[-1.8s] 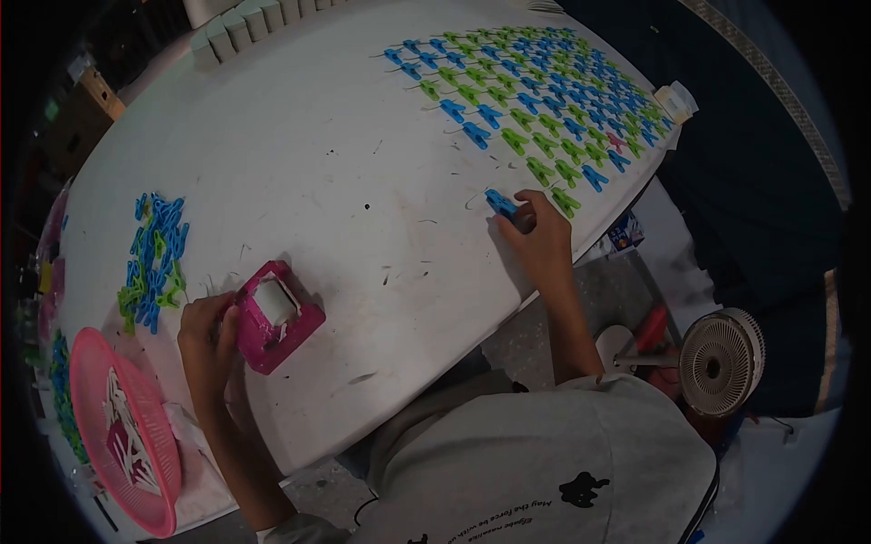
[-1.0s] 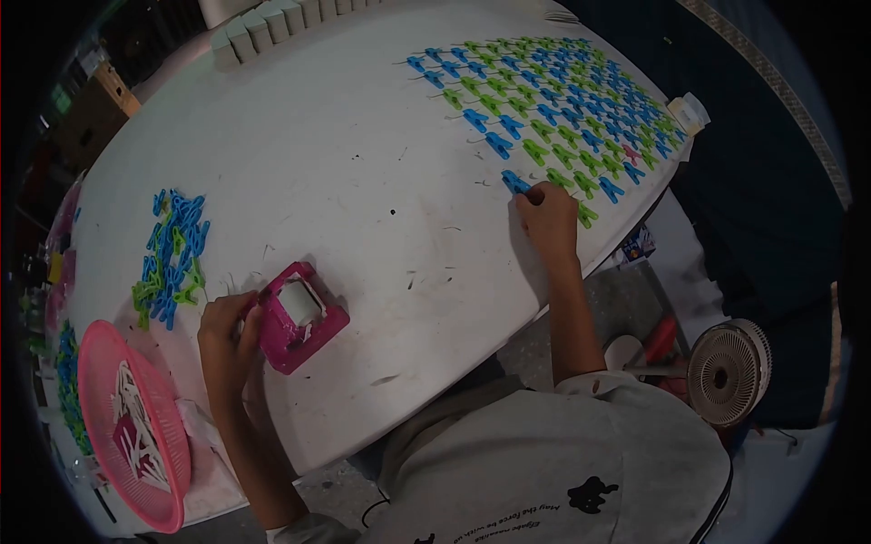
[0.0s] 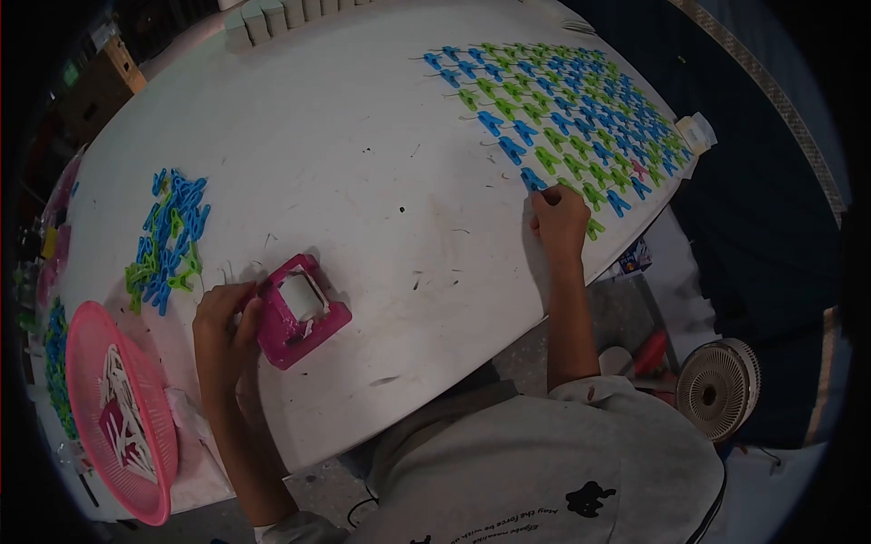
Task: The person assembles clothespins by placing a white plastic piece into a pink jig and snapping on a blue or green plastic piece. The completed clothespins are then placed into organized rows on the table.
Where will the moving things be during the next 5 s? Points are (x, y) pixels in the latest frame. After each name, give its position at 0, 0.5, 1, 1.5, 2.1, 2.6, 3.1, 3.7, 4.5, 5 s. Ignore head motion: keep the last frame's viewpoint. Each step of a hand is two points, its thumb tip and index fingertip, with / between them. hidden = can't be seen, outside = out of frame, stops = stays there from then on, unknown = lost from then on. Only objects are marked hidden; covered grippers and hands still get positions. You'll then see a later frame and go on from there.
thin white strip: (514, 171) (516, 171) (517, 171) (514, 172) (496, 184) (496, 184) (496, 184) (496, 184) hidden hidden
thin white strip: hidden hidden hidden hidden hidden (234, 281) (280, 301) (277, 287) stops
left hand: (254, 302)/(249, 287) (253, 303)/(249, 287) (254, 302)/(250, 287) (253, 300)/(248, 286) (216, 310)/(206, 296) (227, 302)/(221, 294) (272, 319)/(260, 303) (252, 306)/(247, 289) (258, 303)/(247, 287) (261, 304)/(249, 288)
right hand: (534, 194)/(538, 200) (536, 193)/(539, 200) (535, 192)/(539, 201) (535, 196)/(540, 201) (337, 211)/(338, 191) (315, 228)/(304, 207) (298, 295)/(289, 288) (302, 288)/(286, 280) (306, 285)/(286, 279) (308, 288)/(283, 285)

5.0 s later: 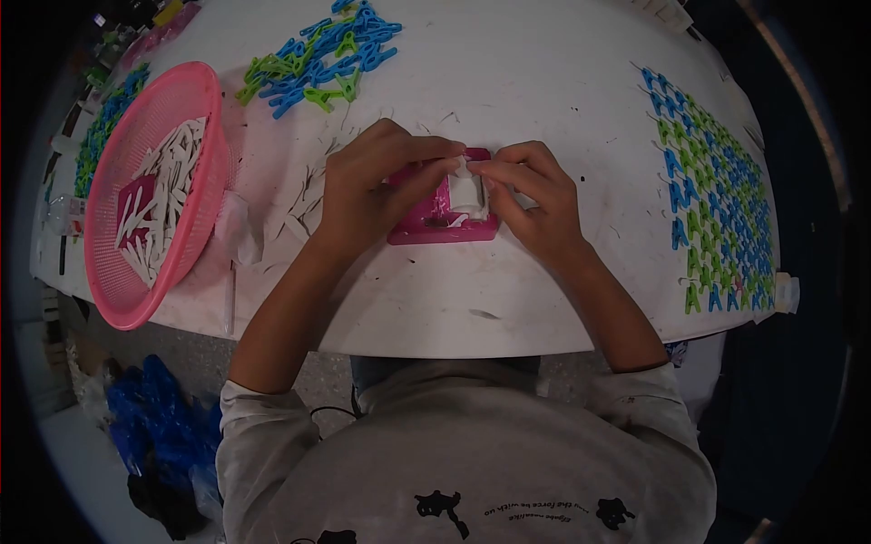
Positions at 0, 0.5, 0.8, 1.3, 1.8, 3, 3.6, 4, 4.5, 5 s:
thin white strip: (465, 165) (466, 167) (467, 169) (463, 168) (460, 170) (473, 178) (470, 174) (472, 177) (483, 180) (495, 180)
left hand: (444, 168)/(449, 144) (444, 170)/(447, 149) (446, 172)/(448, 152) (441, 177)/(442, 157) (439, 180)/(446, 161) (439, 190)/(451, 171) (443, 188)/(455, 171) (443, 186)/(454, 168) (435, 176)/(447, 158) (434, 174)/(445, 157)
right hand: (487, 186)/(473, 167) (505, 187)/(478, 171) (503, 186)/(479, 173) (501, 186)/(481, 176) (500, 185)/(481, 179) (506, 186)/(490, 179) (497, 184)/(480, 176) (499, 190)/(486, 183) (510, 194)/(502, 182) (523, 194)/(515, 183)

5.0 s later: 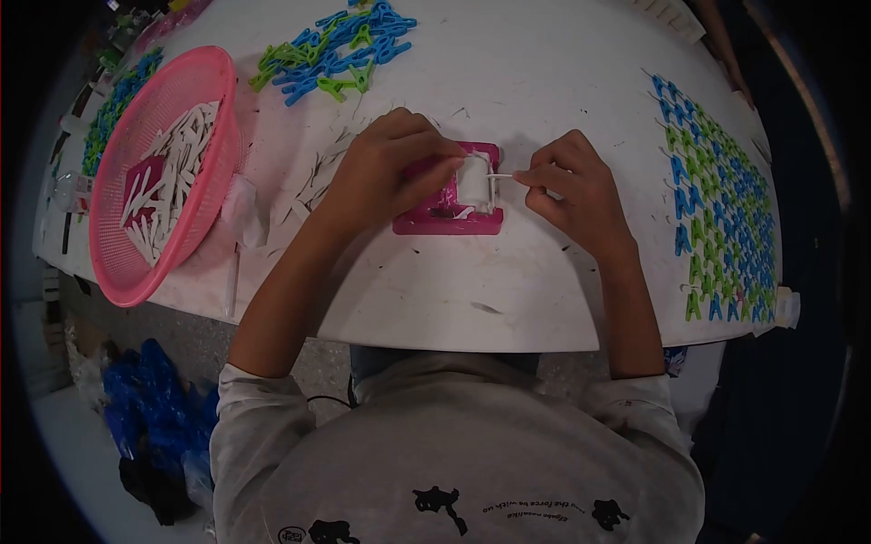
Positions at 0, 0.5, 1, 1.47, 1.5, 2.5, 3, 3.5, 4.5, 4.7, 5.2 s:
green clothespin: (333, 88) (333, 88) (333, 88) (336, 93) (337, 93) (342, 101) (403, 100) (495, 186) (502, 171) stops
thin white strip: (504, 175) (513, 167) (500, 180) (330, 54) (317, 52) (297, 64) (321, 57) (412, 99) (477, 147) stops
left hand: (444, 166)/(455, 150) (447, 161)/(455, 145) (466, 188)/(480, 171) (347, 83)/(335, 76) (331, 78)/(322, 73) (298, 78)/(299, 78) (324, 69)/(332, 68) (413, 115)/(424, 107) (457, 164)/(446, 154) (461, 168)/(448, 159) (454, 172)/(445, 164)
right hand: (530, 191)/(523, 179) (541, 181)/(534, 169) (512, 194)/(510, 186) (536, 212)/(573, 174) (537, 203)/(575, 161) (532, 177)/(563, 121) (523, 182)/(547, 124) (501, 207)/(513, 165) (511, 204)/(521, 165) (512, 205)/(521, 161) (513, 205)/(523, 157)

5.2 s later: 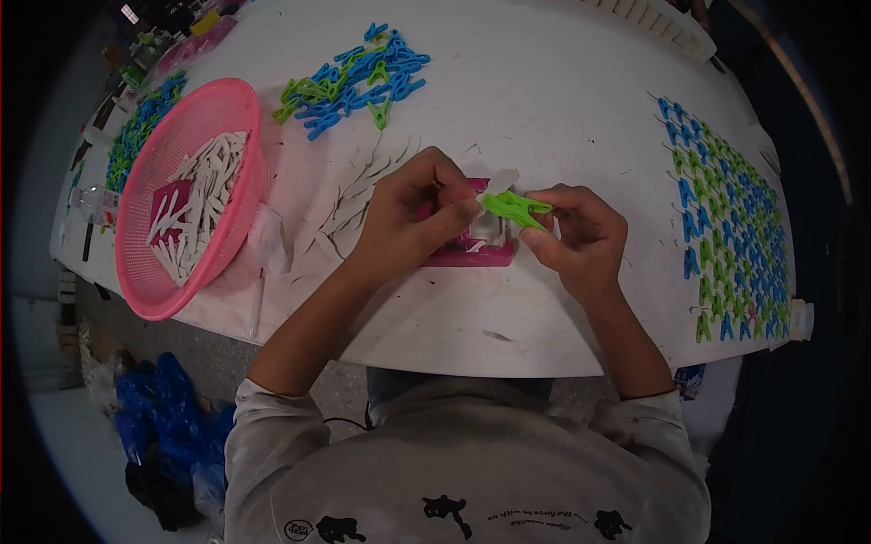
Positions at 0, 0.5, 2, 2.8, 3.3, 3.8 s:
green clothespin: (514, 208) (515, 207) (516, 207) (519, 187) (502, 189) (499, 192)
thin white strip: (489, 192) (489, 191) (493, 195) (507, 180) (485, 184) (483, 189)
left hand: (466, 211)/(458, 203) (465, 210)/(459, 203) (471, 210)/(462, 206) (429, 170)/(413, 169) stops
right hand: (520, 241)/(529, 196) (520, 241)/(530, 193) (509, 227)/(511, 194) (507, 199)/(507, 180) (489, 198)/(479, 176) (489, 201)/(478, 180)

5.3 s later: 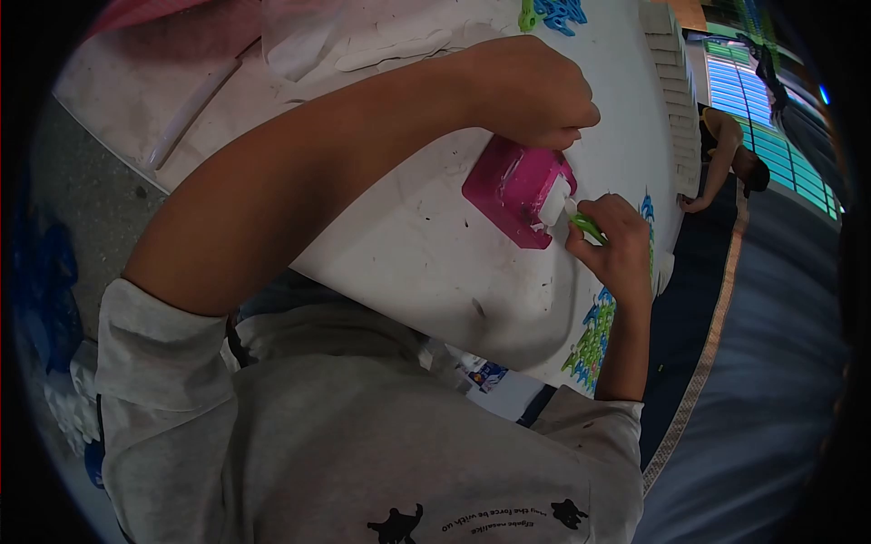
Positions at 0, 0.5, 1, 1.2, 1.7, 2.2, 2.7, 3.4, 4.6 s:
green clothespin: (588, 227) (587, 232) (653, 255) (659, 267) (651, 282) (640, 274) (641, 295) (580, 317) (574, 347)
thin white strip: (569, 212) (567, 219) (648, 245) (654, 273) (654, 283) (631, 272) (623, 280) (583, 304) (578, 333)
left hand: (563, 127)/(554, 116) (561, 129)/(554, 118) (565, 134)/(553, 121) (567, 132)/(555, 121) (567, 127)/(557, 114) (565, 125)/(554, 112) (566, 126)/(555, 115) (570, 143)/(563, 136) (562, 123)/(551, 117)
right hand: (577, 228)/(581, 208) (580, 235)/(584, 222) (630, 241)/(648, 229) (638, 269)/(657, 249) (646, 294)/(652, 261) (624, 265)/(655, 260) (624, 277)/(641, 289) (577, 321)/(578, 316) (567, 353)/(565, 357)

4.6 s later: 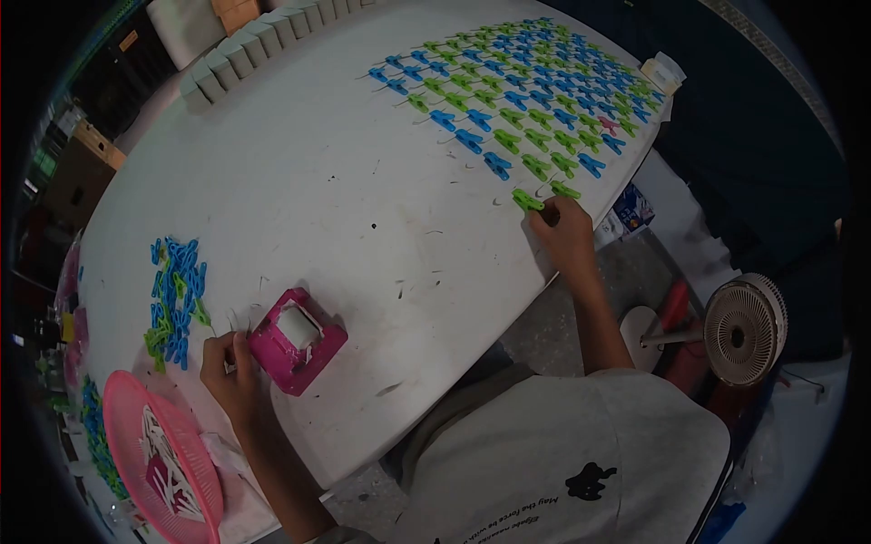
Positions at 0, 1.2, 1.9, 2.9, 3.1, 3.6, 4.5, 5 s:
thin white strip: hidden hidden hidden (268, 337) (268, 329) (259, 327) (264, 331) (284, 329)
left hand: (238, 336)/(240, 339) (230, 335)/(231, 340) (242, 358)/(227, 347) (264, 352)/(245, 343) (260, 347)/(245, 338) (256, 343)/(241, 335) (260, 345)/(250, 335) (275, 348)/(267, 337)
right hand: (532, 216)/(544, 212) (538, 210)/(544, 206) (413, 244)/(402, 224) (294, 327)/(276, 324) (289, 327)/(272, 320) (283, 331)/(270, 323) (293, 323)/(277, 323) (305, 316)/(288, 320)

